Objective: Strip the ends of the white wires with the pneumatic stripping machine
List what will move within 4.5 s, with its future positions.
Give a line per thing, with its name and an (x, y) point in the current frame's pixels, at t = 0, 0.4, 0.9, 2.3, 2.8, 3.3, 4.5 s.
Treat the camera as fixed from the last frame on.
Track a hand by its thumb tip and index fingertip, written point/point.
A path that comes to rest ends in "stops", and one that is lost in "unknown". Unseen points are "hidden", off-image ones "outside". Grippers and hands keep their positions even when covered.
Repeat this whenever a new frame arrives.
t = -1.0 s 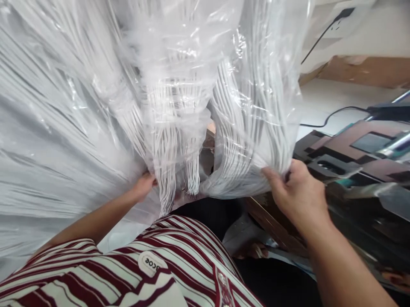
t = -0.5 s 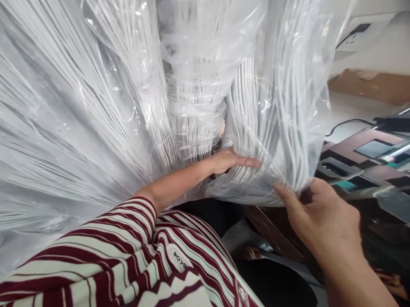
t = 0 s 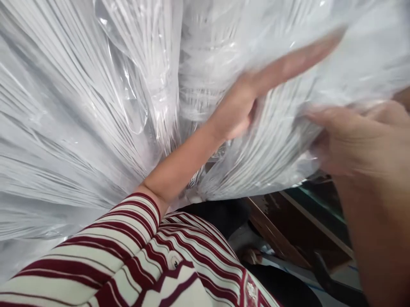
bundle of white wires: (269, 136) (269, 136) (269, 136) (281, 152) (195, 189) (230, 219) (226, 213)
clear plastic wire cover: (301, 94) (313, 42) outside outside stops
left hand: (223, 98)/(263, 111) (280, 103)/(276, 92) (306, 91)/(288, 52) (347, 185)/(354, 176) unknown

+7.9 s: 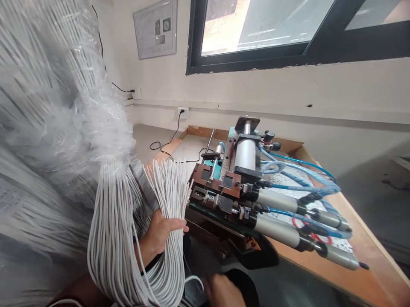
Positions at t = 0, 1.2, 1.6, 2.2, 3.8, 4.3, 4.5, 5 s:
bundle of white wires: (151, 269) (153, 251) (156, 257) (156, 255) (154, 256) (153, 252) stops
single white wire: hidden (203, 212) (218, 212) (227, 224) (219, 211) (233, 214) hidden hidden
single white wire: hidden hidden (197, 196) (197, 205) (216, 205) (236, 208) hidden hidden
single white wire: hidden hidden hidden hidden (196, 197) (207, 199) (206, 198) (224, 210)
left hand: (185, 223)/(183, 214) (188, 211)/(186, 205) (192, 217)/(190, 210) (185, 208)/(183, 203) (191, 217)/(190, 207) (185, 205)/(182, 201) (185, 204)/(183, 200) (192, 208)/(190, 202)

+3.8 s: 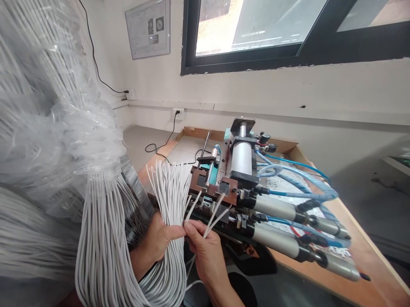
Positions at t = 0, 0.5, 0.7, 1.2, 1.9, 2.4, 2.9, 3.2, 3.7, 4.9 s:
single white wire: (217, 222) (231, 225) hidden hidden hidden hidden hidden hidden hidden hidden
single white wire: (213, 215) (234, 219) hidden hidden hidden hidden hidden hidden hidden hidden
single white wire: (193, 207) (204, 208) (203, 207) (222, 221) hidden hidden hidden hidden hidden hidden
single white wire: hidden hidden hidden hidden (191, 193) (205, 211) (201, 212) hidden hidden hidden
single white wire: hidden hidden hidden hidden hidden (188, 205) (193, 206) (202, 213) (202, 211) hidden
left hand: (187, 230)/(186, 218) (180, 216)/(178, 211) (181, 215)/(178, 210) (188, 219)/(186, 213) (185, 215)/(184, 205) (186, 223)/(183, 217) (188, 223)/(185, 216) (185, 222)/(184, 215) (183, 213)/(181, 206) (191, 224)/(189, 215)
right hand: (186, 224)/(184, 225) (202, 215)/(199, 217) (202, 213)/(199, 216) (192, 225)/(189, 228) (194, 219)/(190, 221) (199, 224)/(196, 230) (193, 219)/(189, 219) (198, 218)/(195, 218) (201, 217)/(197, 214) (198, 216)/(194, 217)

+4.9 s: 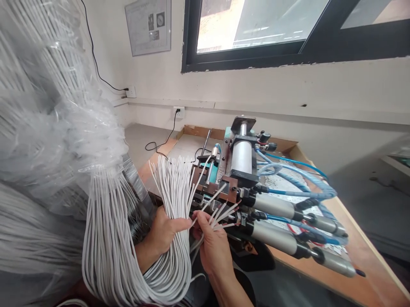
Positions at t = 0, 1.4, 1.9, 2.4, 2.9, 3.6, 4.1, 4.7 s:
bundle of white wires: (151, 273) (145, 282) (145, 286) (148, 285) (152, 278) (154, 274) (151, 279) (149, 277)
single white wire: hidden hidden hidden (194, 203) (204, 212) (204, 211) (205, 211) (226, 223)
single white wire: hidden hidden hidden hidden (199, 196) (193, 189) (198, 202) (205, 207)
left hand: (192, 221)/(190, 213) (180, 226)/(177, 219) (182, 227)/(179, 220) (188, 226)/(186, 214) (190, 225)/(188, 217) (186, 213)/(183, 204) (190, 226)/(188, 215) (185, 227)/(181, 211)
right hand: (199, 214)/(195, 214) (195, 242)/(190, 243) (197, 240)/(191, 241) (194, 231)/(189, 225) (201, 217)/(196, 217) (204, 211)/(203, 211) (196, 210)/(191, 212) (203, 214)/(200, 216)

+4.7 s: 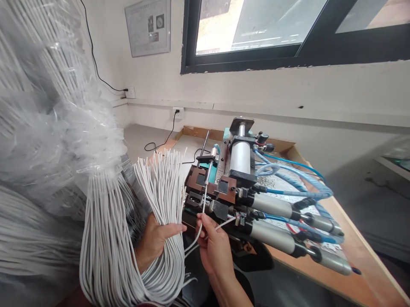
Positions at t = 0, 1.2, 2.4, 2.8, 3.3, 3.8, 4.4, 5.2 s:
bundle of white wires: (147, 277) (147, 284) (144, 290) (136, 295) (139, 295) (137, 296) (139, 293) (136, 297)
single white wire: (224, 223) (218, 223) (231, 247) hidden hidden hidden hidden hidden
single white wire: (204, 207) (217, 217) (220, 235) (198, 252) hidden hidden hidden hidden
single white wire: hidden (202, 206) (202, 228) (181, 246) (184, 256) (180, 254) hidden hidden
left hand: (184, 227)/(180, 211) (183, 237)/(183, 222) (178, 232)/(177, 226) (174, 226)/(173, 215) (181, 237)/(179, 227) (179, 238)/(176, 224) (186, 244)/(183, 223) (186, 253)/(183, 244)
right hand: (202, 214)/(199, 216) (198, 216)/(189, 218) (200, 248)/(194, 246) (187, 276)/(185, 285) (188, 258)/(187, 283) (181, 259)/(185, 281) (187, 235)/(185, 238) (186, 237)/(186, 244)

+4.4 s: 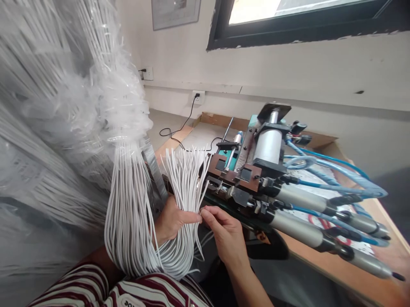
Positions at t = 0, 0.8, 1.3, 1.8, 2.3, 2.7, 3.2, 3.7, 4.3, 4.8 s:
bundle of white wires: (159, 252) (156, 255) (154, 254) (162, 240) (170, 224) (170, 227) (159, 255) (153, 270) (157, 259) (162, 251)
single white wire: hidden hidden (198, 212) (220, 205) (221, 192) (222, 193) (214, 230) hidden hidden hidden
left hand: (204, 220)/(202, 201) (203, 227)/(201, 219) (198, 219)/(196, 208) (196, 198)/(193, 190) (200, 193)/(196, 186) (201, 195)/(197, 187) (195, 206)/(196, 202) (192, 225)/(194, 216) (200, 218)/(201, 214) (203, 216)/(204, 204)
right hand: (205, 212)/(202, 215) (205, 213)/(204, 220) (207, 223)/(201, 223) (216, 210)/(211, 207) (223, 192)/(217, 192) (223, 194)/(218, 193) (211, 229)/(205, 234) (196, 242)/(195, 255) (242, 254)/(234, 259) (205, 207)/(200, 211)

